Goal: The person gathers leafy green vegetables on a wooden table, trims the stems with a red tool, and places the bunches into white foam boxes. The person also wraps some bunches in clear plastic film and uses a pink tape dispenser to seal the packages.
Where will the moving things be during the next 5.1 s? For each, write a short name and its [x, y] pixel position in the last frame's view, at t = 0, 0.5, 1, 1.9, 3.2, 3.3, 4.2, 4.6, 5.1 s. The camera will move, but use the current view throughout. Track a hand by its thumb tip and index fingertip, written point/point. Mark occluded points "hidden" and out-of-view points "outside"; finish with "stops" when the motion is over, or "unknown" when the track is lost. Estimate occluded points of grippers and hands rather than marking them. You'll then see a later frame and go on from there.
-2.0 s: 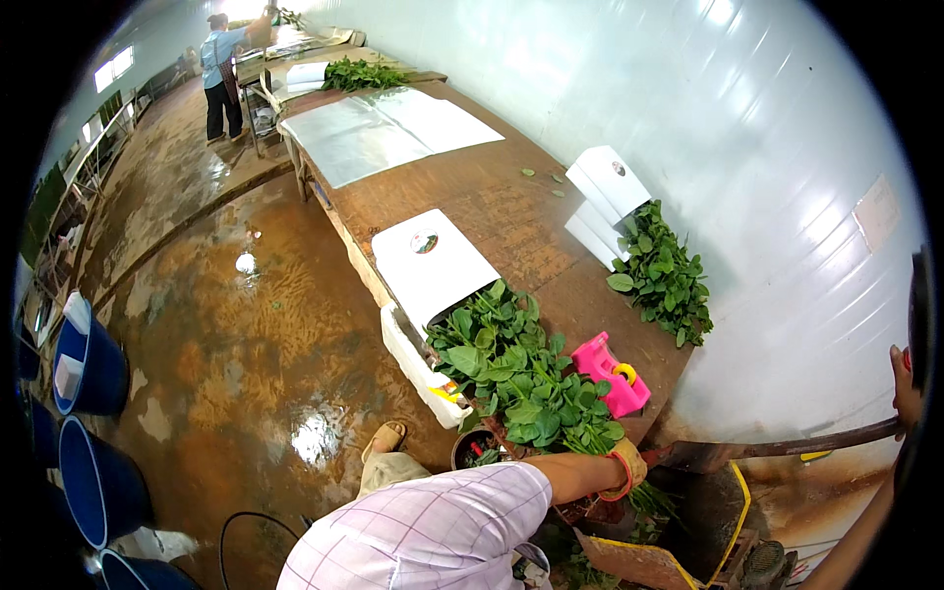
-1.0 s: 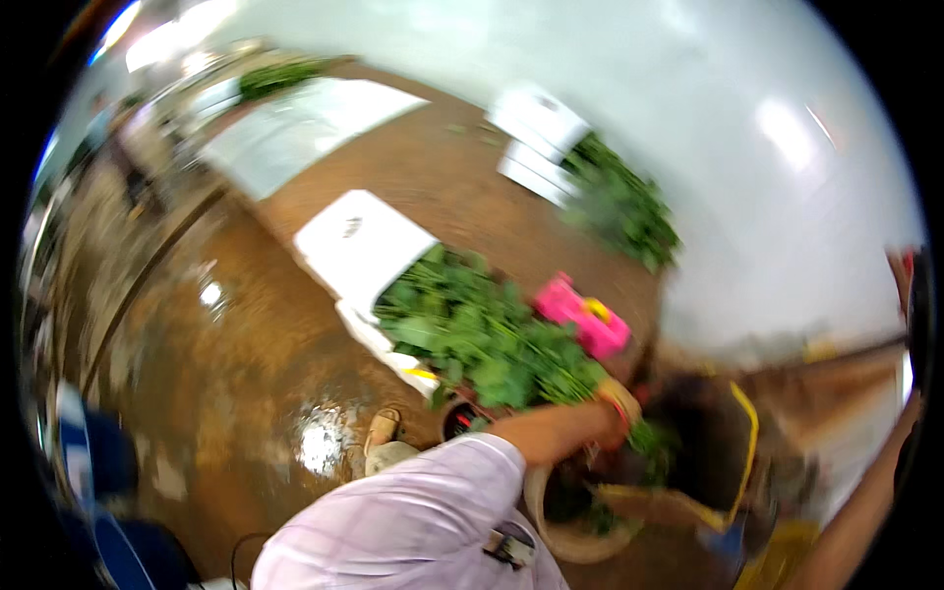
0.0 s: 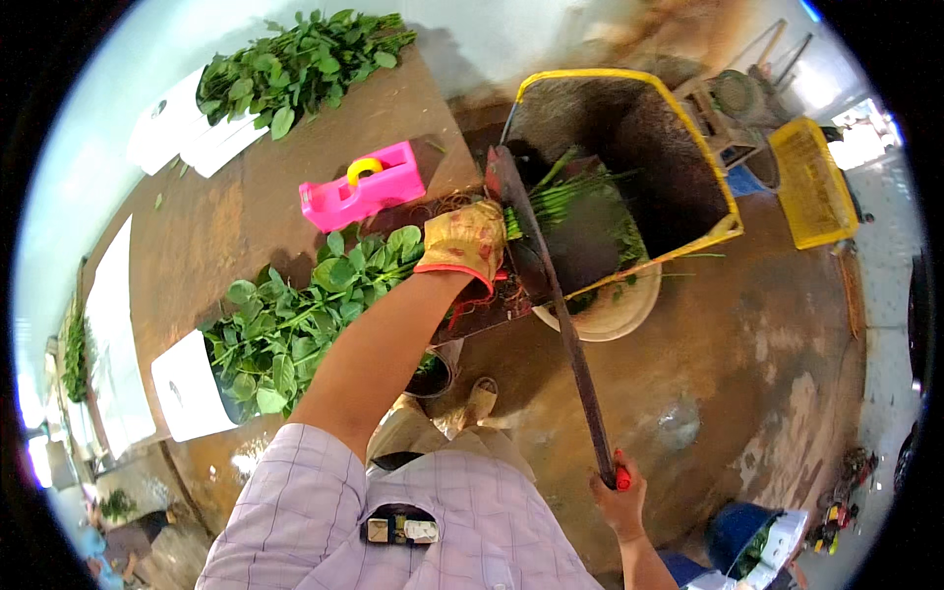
rose bunch in white sleeve with oval picture label: [276, 339] [221, 280] [183, 356] [169, 365] [145, 366] stops
red marker pen: [621, 476] [568, 416] [510, 289] [489, 242] [295, 252] [284, 262] [315, 278] [317, 282] [295, 324]
long metal stem cutter lever blade: [558, 302] [523, 290] [537, 306] stops
thin tan rubber band: hidden hidden hidden hidden hidden hidden hidden [292, 249] [274, 274]
left hand: [494, 235]/[487, 224] [434, 182]/[437, 159] [315, 292]/[315, 272] [303, 291]/[303, 268] [265, 293]/[262, 257] [266, 293]/[262, 255] [279, 283]/[277, 230] [247, 302]/[236, 225] [249, 266]/[247, 253]
right hand: [587, 466]/[600, 460] [553, 415]/[560, 409] [489, 274]/[499, 291] [471, 235]/[482, 239] [257, 260]/[266, 262] [250, 265]/[260, 265] [282, 260]/[292, 241] [288, 262]/[292, 251] [278, 303]/[282, 294]

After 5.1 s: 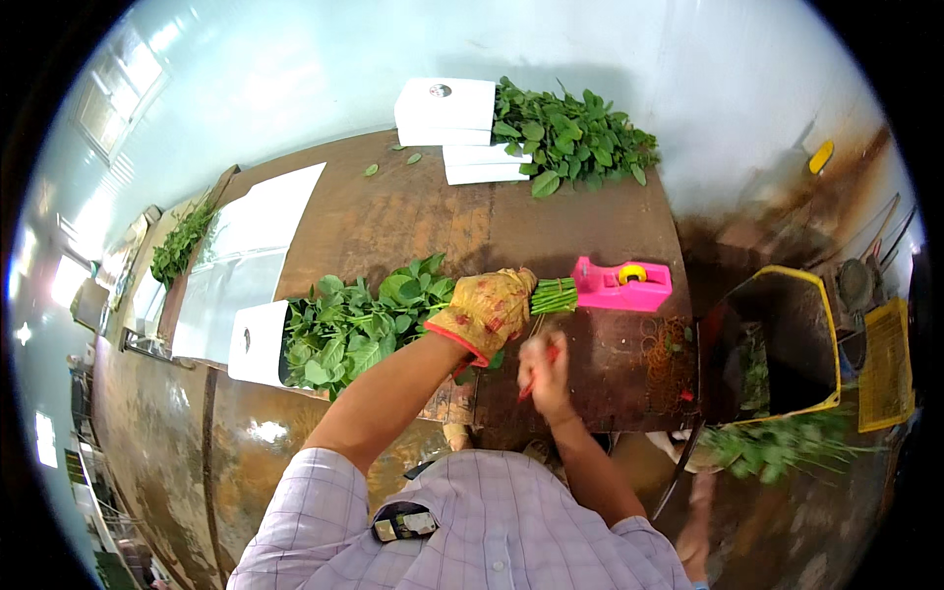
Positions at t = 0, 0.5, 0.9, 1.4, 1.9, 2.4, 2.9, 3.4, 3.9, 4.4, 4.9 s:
rose bunch in white sleeve with oval picture label: [342, 330] [338, 351] [352, 349] [350, 335] [337, 318] [354, 321] [353, 284] [361, 284] [266, 311] [340, 314] [358, 306]
red marker pen: [538, 372] [570, 350] [595, 332] [528, 336] [631, 469] [376, 398] [382, 421] [394, 457] [256, 464] [310, 492] [319, 534]
thin tan rubber band: [537, 322] [542, 313] [538, 343] hidden hidden hidden hidden hidden hidden hidden hidden
left hand: [517, 303]/[517, 290] [513, 346]/[512, 334] [523, 345]/[521, 334] [514, 314]/[514, 303] [486, 249]/[492, 224] [218, 293]/[236, 293] [250, 315]/[262, 299] [295, 344]/[320, 337] [255, 390]/[288, 362] [315, 375]/[354, 391] [344, 392]/[388, 400]
right hand: [534, 348]/[532, 340] [548, 259]/[558, 286] [563, 326]/[589, 346] [512, 321]/[535, 322] [620, 462]/[622, 462] [354, 385]/[359, 391] [401, 372]/[404, 358] [422, 397]/[437, 376] [232, 457]/[277, 450] [309, 483]/[317, 489] [310, 501]/[343, 509]

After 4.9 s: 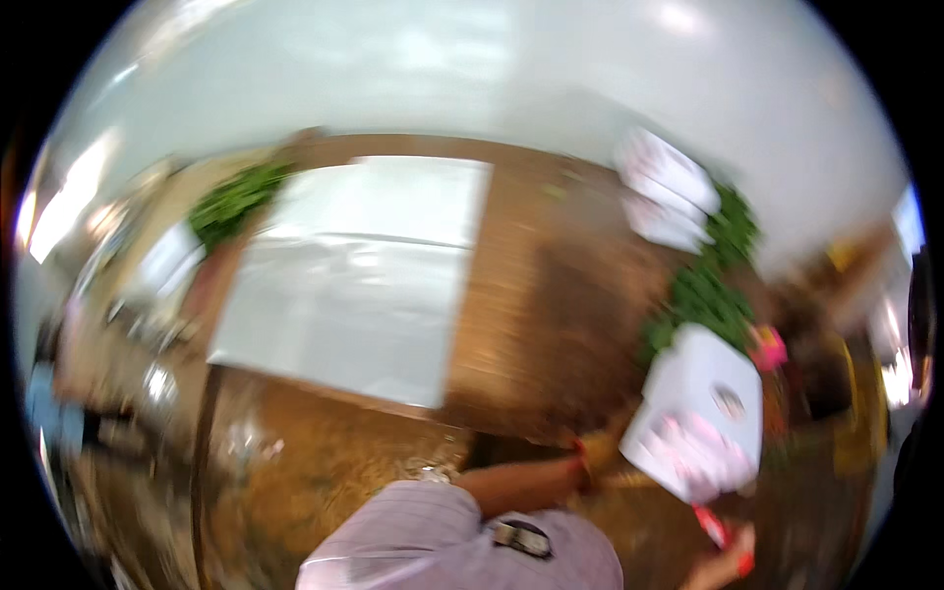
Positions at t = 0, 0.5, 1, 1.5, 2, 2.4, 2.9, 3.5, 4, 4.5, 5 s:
rose bunch in white sleeve with oval picture label: [701, 347] [640, 342] [656, 294] [650, 250] stops
rose bunch in white sleeve with green and red text label: [214, 218] [214, 218] [214, 218] [214, 218] [214, 218] [214, 218] [214, 218] [202, 236] [183, 229] [180, 206] [205, 223]
red marker pen: [723, 537] hidden hidden hidden hidden [290, 308] [210, 307] [206, 288] [193, 272] [184, 236] [218, 304]
left hand: [674, 423]/[692, 425] [549, 375]/[578, 377] [539, 328]/[536, 328] [488, 398]/[458, 345] [290, 468]/[289, 462] [283, 482]/[268, 476] [237, 523]/[238, 521] [132, 266]/[134, 257] [142, 246]/[152, 252] [132, 248]/[143, 241] [104, 279]/[123, 259]
right hand: [718, 515]/[726, 509] [670, 389]/[646, 391] [655, 339]/[646, 336] [681, 286]/[669, 289] [431, 296]/[439, 299] [265, 301]/[273, 302] [196, 299]/[199, 301] [201, 273]/[203, 278] [192, 256]/[196, 258] [181, 219]/[185, 223] [204, 280]/[221, 267]

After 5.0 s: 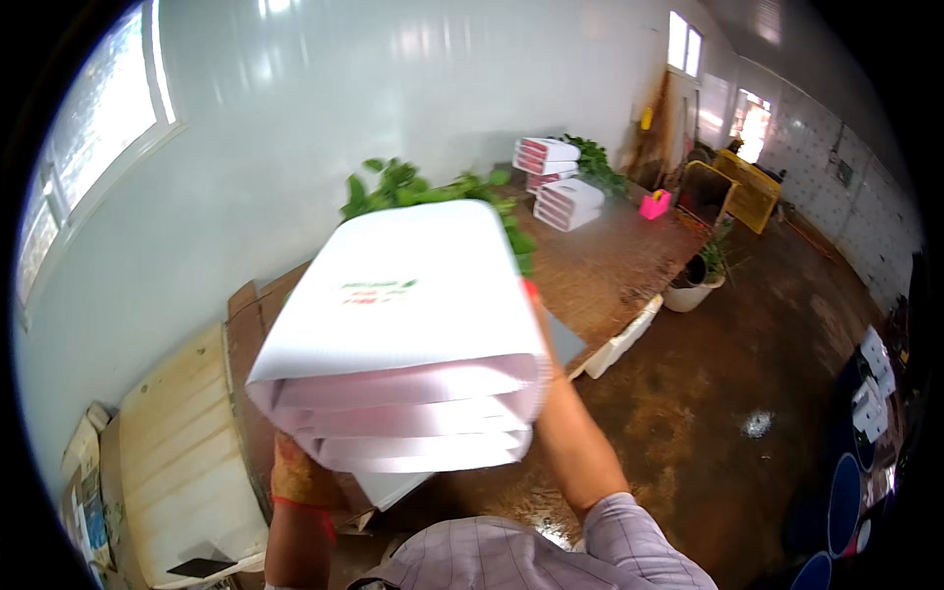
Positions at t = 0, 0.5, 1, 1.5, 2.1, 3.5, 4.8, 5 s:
rose bunch in white sleeve with green and red text label: [416, 273] [704, 200] [686, 170] [651, 207] [643, 257] [636, 263] [638, 248] [643, 245]
red marker pen: [531, 292] [607, 279] [650, 271] [677, 267] [659, 320] [701, 273] [675, 254] [677, 259]
left hand: [288, 414]/[307, 368] [612, 196]/[629, 200] [636, 177]/[651, 177] [603, 219]/[607, 214] [572, 288]/[573, 289] [656, 241]/[636, 230] [658, 261]/[641, 245] [658, 264]/[640, 241]
right hand: [501, 287]/[489, 282] [763, 245]/[747, 238] [740, 196]/[733, 190] [680, 240]/[677, 246] [644, 307]/[644, 310] [698, 270]/[694, 277] [664, 246]/[665, 250] [668, 249]/[665, 251]

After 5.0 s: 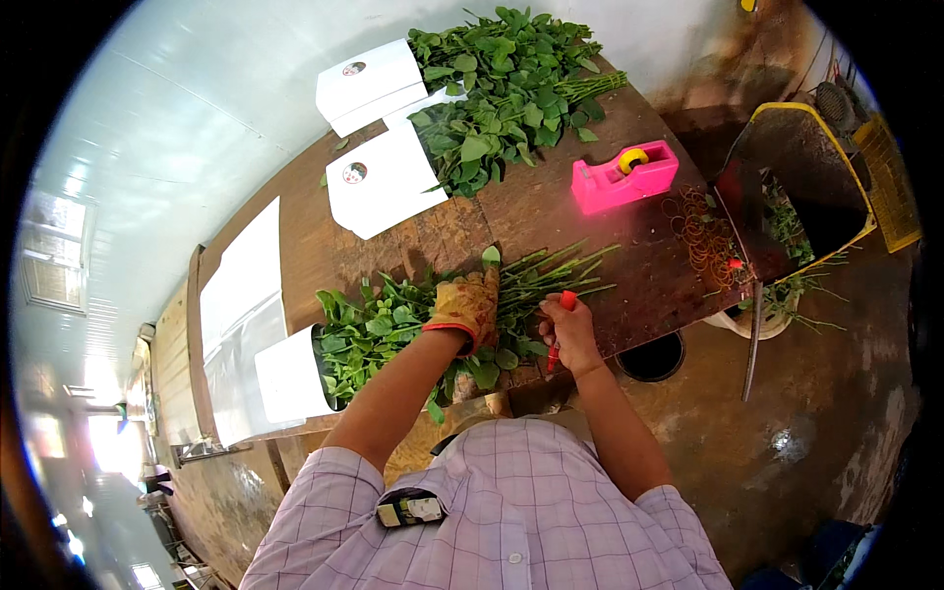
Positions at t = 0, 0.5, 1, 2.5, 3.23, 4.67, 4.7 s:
rose bunch in white sleeve with green and red text label: [378, 339] [374, 341] [355, 344] [337, 336] [276, 391] [460, 318] [461, 316]
red marker pen: [561, 327] [561, 337] [505, 357] [504, 328] [397, 262] [874, 164] [890, 179]
small sprig of green leaves: hidden hidden hidden [487, 321] [379, 311] [805, 204] [805, 204]
left hand: [493, 332]/[485, 268] [488, 312]/[485, 287] [480, 313]/[478, 285] [457, 297]/[453, 269] [302, 327]/[297, 267] [542, 285]/[541, 263] [541, 285]/[541, 263]
right hand: [545, 301]/[548, 298] [544, 313]/[551, 304] [484, 333]/[487, 325] [482, 291]/[482, 302] [358, 285]/[357, 268] [870, 166]/[872, 163] [881, 168]/[881, 167]

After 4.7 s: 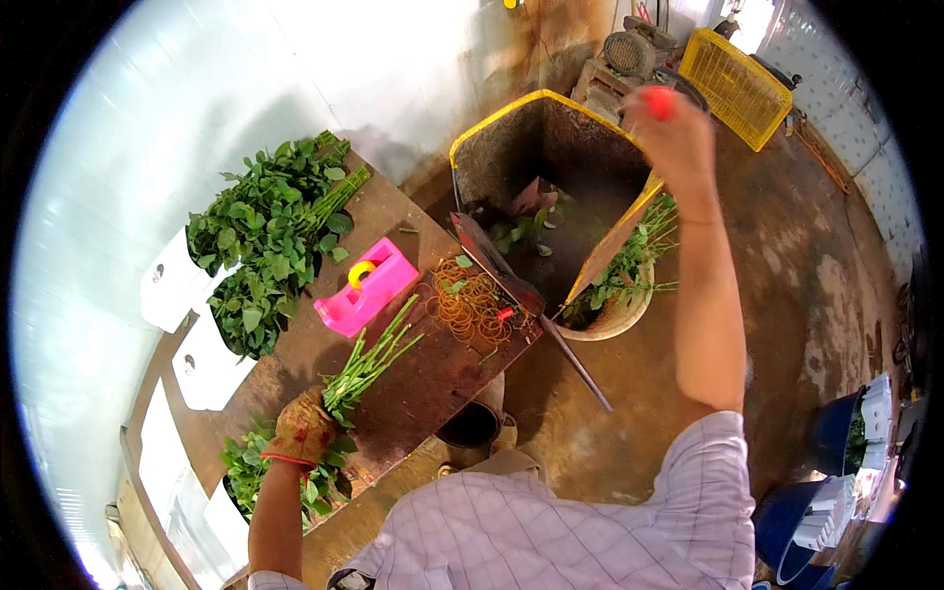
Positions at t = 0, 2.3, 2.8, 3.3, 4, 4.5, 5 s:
rose bunch in white sleeve with green and red text label: [277, 468] [355, 371] [371, 369] [362, 398] [334, 404] [265, 480] [264, 499]
red marker pen: [658, 103] hidden hidden hidden [591, 381] [490, 371] [369, 421]
long metal stem cutter lever blade: [541, 319] hidden hidden [593, 122] [532, 320] [537, 327] [537, 327]
left hand: [329, 419]/[324, 400] [471, 287]/[462, 274] [495, 290]/[506, 282] [472, 314]/[464, 298] [443, 313]/[437, 294] [349, 374]/[339, 341] [331, 425]/[320, 403]

